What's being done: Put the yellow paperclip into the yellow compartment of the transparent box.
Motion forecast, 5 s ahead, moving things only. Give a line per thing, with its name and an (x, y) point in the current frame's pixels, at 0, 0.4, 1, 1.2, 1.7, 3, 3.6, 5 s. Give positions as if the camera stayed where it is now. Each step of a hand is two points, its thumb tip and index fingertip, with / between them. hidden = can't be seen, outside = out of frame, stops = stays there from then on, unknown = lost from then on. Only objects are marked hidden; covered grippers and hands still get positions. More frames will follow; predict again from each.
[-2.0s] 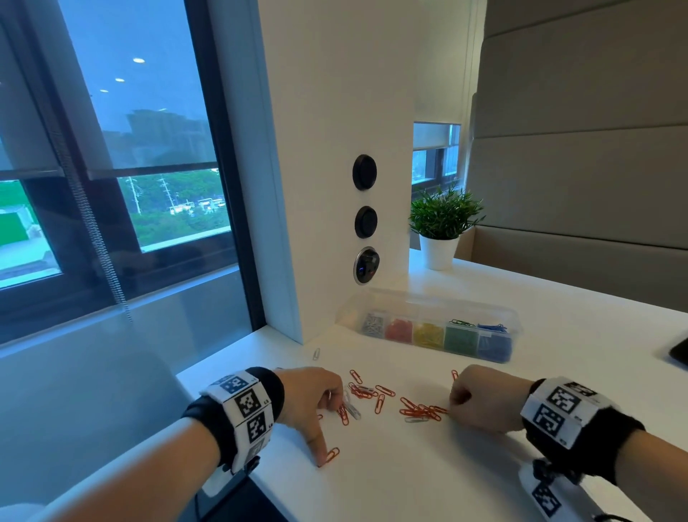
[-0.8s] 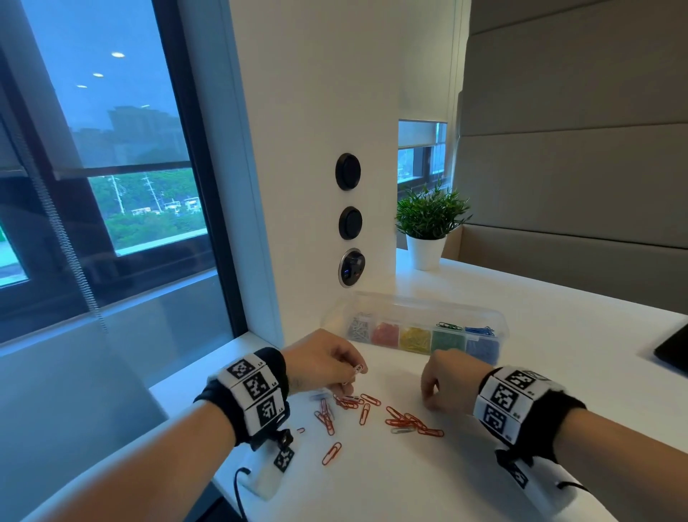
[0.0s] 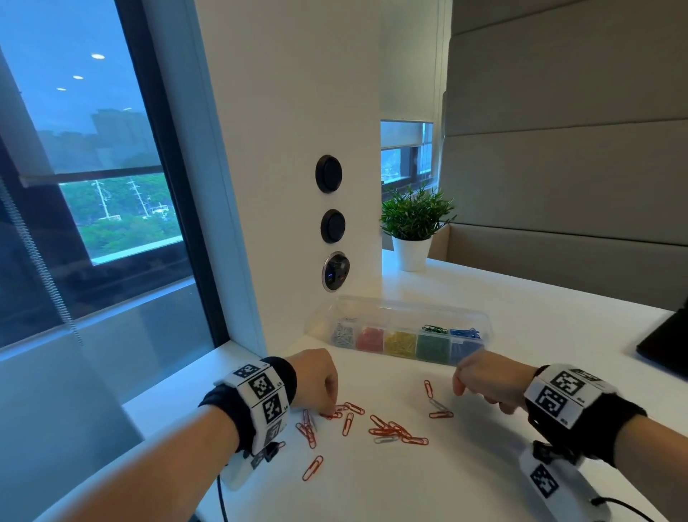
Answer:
bunch of silver paperclips: hidden hidden hidden hidden (273, 379) (292, 366) (260, 362) hidden
few silver paperclips: hidden hidden hidden hidden (363, 399) (348, 381) (321, 366) (298, 408)
left hand: (338, 404)/(333, 403) (327, 366)/(318, 366) (295, 373)/(292, 384) (283, 371)/(296, 376) (276, 360)/(291, 368) (286, 382)/(300, 375) (256, 363)/(263, 347) (281, 416)/(294, 390)
right hand: (459, 385)/(456, 393) (431, 399)/(439, 409) (353, 391)/(356, 392) (348, 395)/(352, 395) (351, 386)/(357, 390) (339, 375)/(347, 381) (316, 362)/(325, 366) (293, 406)/(296, 402)

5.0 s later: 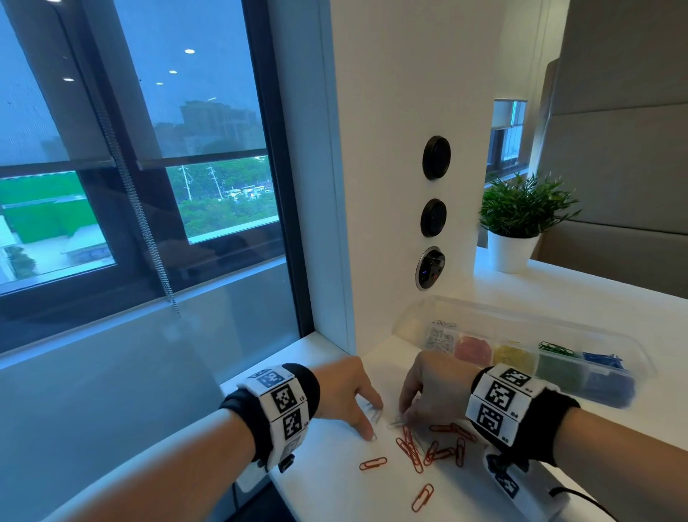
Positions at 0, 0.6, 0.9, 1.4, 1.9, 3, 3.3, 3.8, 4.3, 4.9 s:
bunch of silver paperclips: hidden hidden hidden (360, 385) (377, 404) (378, 348) (404, 375) hidden hidden (429, 394)
few silver paperclips: (397, 421) (408, 419) (413, 418) (440, 393) (439, 395) hidden hidden hidden hidden hidden
left hand: (379, 427)/(389, 397) (385, 415)/(372, 417) (376, 414)/(357, 423) (381, 378)/(369, 383) (389, 415)/(385, 413) (388, 345)/(389, 346) (411, 350)/(435, 364) (403, 354)/(391, 373) (416, 427)/(419, 427) (450, 414)/(450, 418)
right hand: (392, 418)/(394, 413) (409, 422)/(421, 423) (419, 419)/(441, 425) (445, 391)/(465, 404) (446, 395)/(467, 409) (457, 353)/(481, 371) (429, 341)/(446, 358) (454, 396)/(446, 396) (432, 428)/(432, 426) (534, 457)/(541, 464)

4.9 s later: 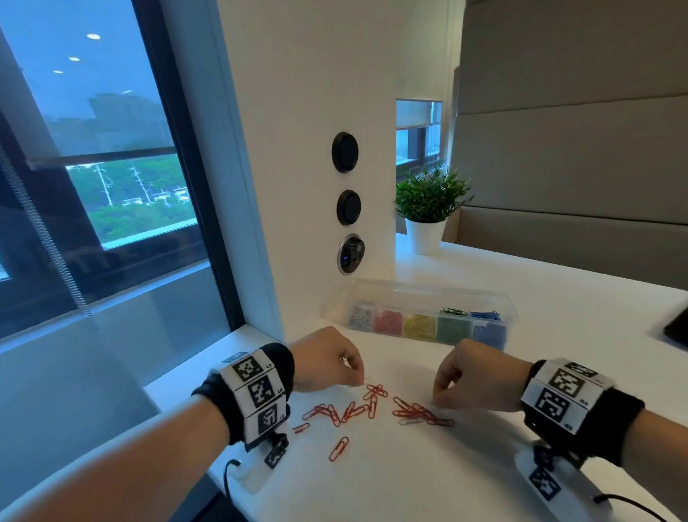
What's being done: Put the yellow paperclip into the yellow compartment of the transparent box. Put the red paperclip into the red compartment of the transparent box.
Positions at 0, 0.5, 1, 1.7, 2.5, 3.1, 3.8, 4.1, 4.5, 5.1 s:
yellow paperclips: hidden hidden hidden hidden hidden (420, 289) (437, 294) (424, 311) stops
bunch of silver paperclips: (346, 362) (337, 367) (337, 355) hidden hidden (360, 290) (367, 304) (367, 304) (367, 304) hidden
few silver paperclips: hidden (421, 404) (417, 346) (413, 283) (365, 301) hidden hidden hidden hidden hidden
left hand: (364, 375)/(364, 379) (354, 380)/(352, 382) (352, 362)/(351, 366) (361, 282)/(356, 288) (354, 257)/(360, 262) (369, 251)/(376, 273) (360, 276)/(381, 278) (354, 280)/(375, 283) (356, 284)/(378, 289) (363, 288)/(379, 292)
right hand: (429, 398)/(433, 402) (402, 420)/(403, 413) (407, 425)/(409, 423) (411, 283)/(421, 292) (405, 276)/(396, 286) (413, 278)/(404, 290) (438, 289)/(427, 287) (428, 282)/(417, 278) (454, 277)/(448, 279) (453, 293)/(447, 296)

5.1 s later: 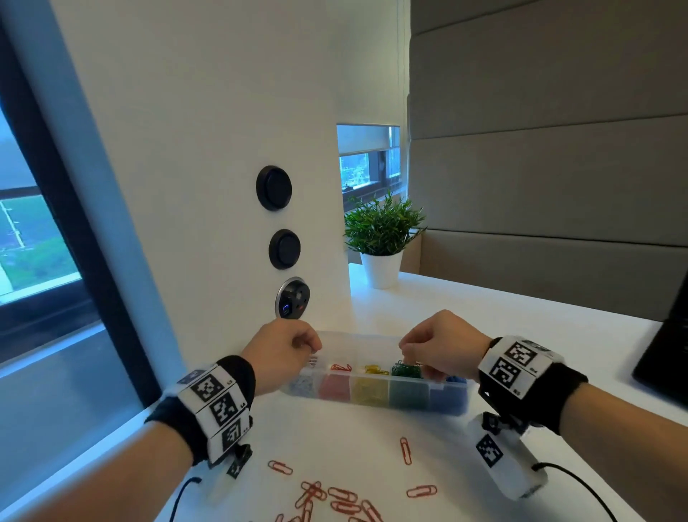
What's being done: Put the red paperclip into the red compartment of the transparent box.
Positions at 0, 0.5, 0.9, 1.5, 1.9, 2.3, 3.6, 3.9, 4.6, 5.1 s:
bunch of red paperclips: hidden outside (310, 515) outside outside outside (371, 449) (376, 461) hidden hidden
bunch of red paperclips: (326, 500) (326, 500) (326, 500) (278, 519) outside outside hidden hidden (322, 459) (274, 466)
left hand: (300, 349)/(317, 353) outside/(215, 476) outside/(251, 456) outside/(250, 493) outside/(270, 480) outside/(264, 462) (312, 498)/(330, 480) (306, 465)/(316, 453) (328, 442)/(336, 459) (302, 434)/(305, 456)
right hand: (403, 350)/(397, 353) outside/(381, 448) (317, 496)/(310, 435) outside/(364, 468) outside/(386, 488) outside/(321, 473) (382, 460)/(378, 448) (384, 474)/(384, 463) (340, 414)/(322, 411) outside/(427, 500)

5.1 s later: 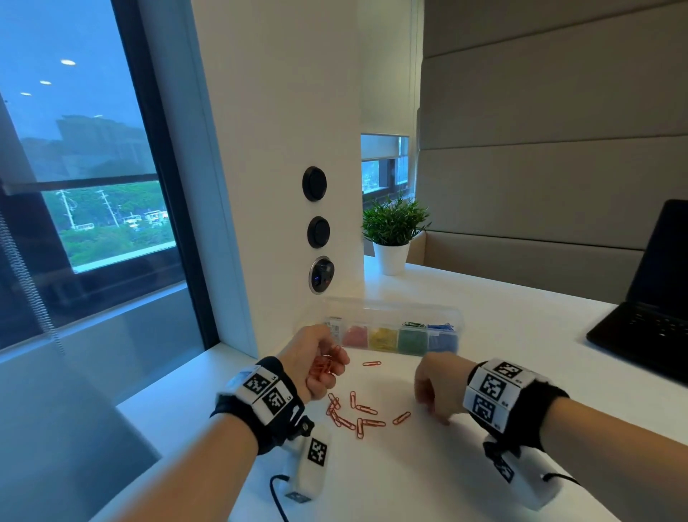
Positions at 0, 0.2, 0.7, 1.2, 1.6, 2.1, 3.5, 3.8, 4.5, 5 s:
bunch of red paperclips: (321, 367) hidden hidden hidden hidden hidden (316, 352) (318, 365) (323, 396) (333, 359)
left hand: (339, 350)/(343, 361) (350, 361)/(339, 381) (348, 415)/(352, 407) (335, 376)/(329, 392) (335, 354)/(341, 359) (341, 406)/(355, 387) (328, 325)/(330, 338) (322, 362)/(323, 364) (318, 389)/(309, 393) (329, 345)/(321, 360)
right hand: (440, 417)/(425, 403) (432, 426)/(421, 413) (395, 425)/(381, 407) (394, 406)/(386, 406) (385, 364)/(380, 366) (368, 404)/(385, 396) (433, 359)/(425, 364) (453, 367)/(461, 359) (385, 399)/(381, 398) (378, 407)/(385, 411)

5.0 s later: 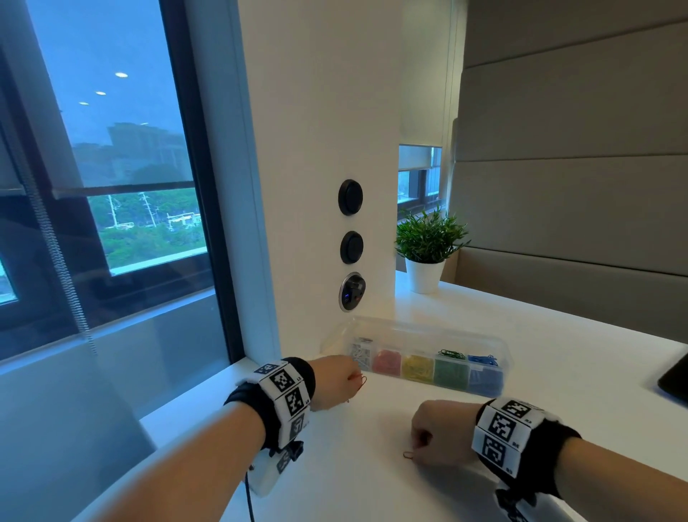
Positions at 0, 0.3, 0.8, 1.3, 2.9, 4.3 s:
transparent compartment box: (419, 357) (419, 357) (419, 357) (419, 357) (426, 383) (438, 381)
bunch of red paperclips: hidden hidden (432, 326) (387, 361) (387, 361) hidden
bunch of red paperclips: (360, 382) (371, 322) (387, 359) (387, 359) (387, 359) hidden
left hand: (360, 372)/(351, 388) (369, 313)/(366, 324) (399, 316)/(390, 326) (345, 323)/(348, 328) (339, 352)/(343, 353) (370, 360)/(363, 345)
right hand: (413, 447)/(420, 452) (405, 374)/(421, 391) (427, 318)/(434, 315) (392, 312)/(387, 313) (514, 371)/(514, 356) (507, 389)/(496, 375)

